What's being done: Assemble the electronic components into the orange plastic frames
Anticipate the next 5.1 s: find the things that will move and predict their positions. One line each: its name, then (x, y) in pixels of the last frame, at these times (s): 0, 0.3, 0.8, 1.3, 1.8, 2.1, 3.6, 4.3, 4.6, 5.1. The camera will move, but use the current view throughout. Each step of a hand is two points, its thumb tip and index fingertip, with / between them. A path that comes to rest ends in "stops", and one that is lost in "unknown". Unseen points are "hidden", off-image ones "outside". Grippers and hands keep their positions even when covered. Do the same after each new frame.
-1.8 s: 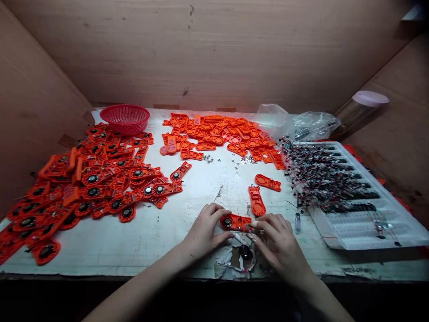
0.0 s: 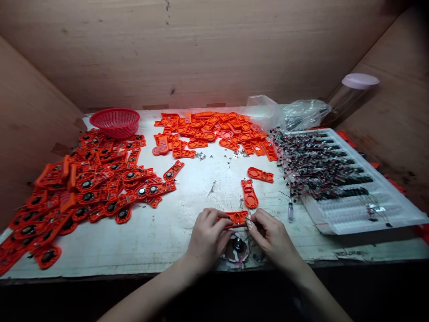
orange plastic frame with round black speaker: (233, 219) (233, 217) (230, 216) (226, 217) (226, 219) (225, 220) (222, 233) (219, 233) (221, 235) (232, 224)
left hand: (232, 225)/(235, 221) (231, 229)/(238, 225) (230, 229)/(236, 221) (228, 227)/(236, 222) (228, 227)/(237, 223) (230, 228)/(237, 225) (234, 229)/(236, 230) (232, 229)/(236, 232) (230, 230)/(235, 228) (231, 229)/(237, 225)
right hand: (249, 222)/(252, 230) (250, 223)/(253, 231) (248, 219)/(250, 228) (246, 217)/(250, 226) (246, 217)/(249, 224) (246, 217)/(249, 225) (249, 223)/(253, 228) (249, 221)/(252, 229) (243, 231)/(254, 232) (240, 225)/(255, 226)

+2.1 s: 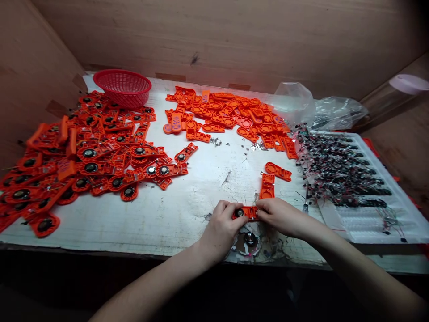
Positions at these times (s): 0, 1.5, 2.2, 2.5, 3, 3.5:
orange plastic frame with round black speaker: (247, 213) (243, 226) (240, 225) (244, 228) (254, 218) (155, 160)
left hand: (244, 221)/(251, 219) (247, 222)/(248, 223) (246, 222)/(248, 225) (245, 222)/(250, 221) (247, 222)/(254, 219) (221, 220)/(226, 205)
right hand: (260, 211)/(263, 220) (263, 218)/(267, 224) (261, 216)/(265, 224) (257, 226)/(268, 227) (253, 218)/(268, 222) (273, 241)/(260, 233)

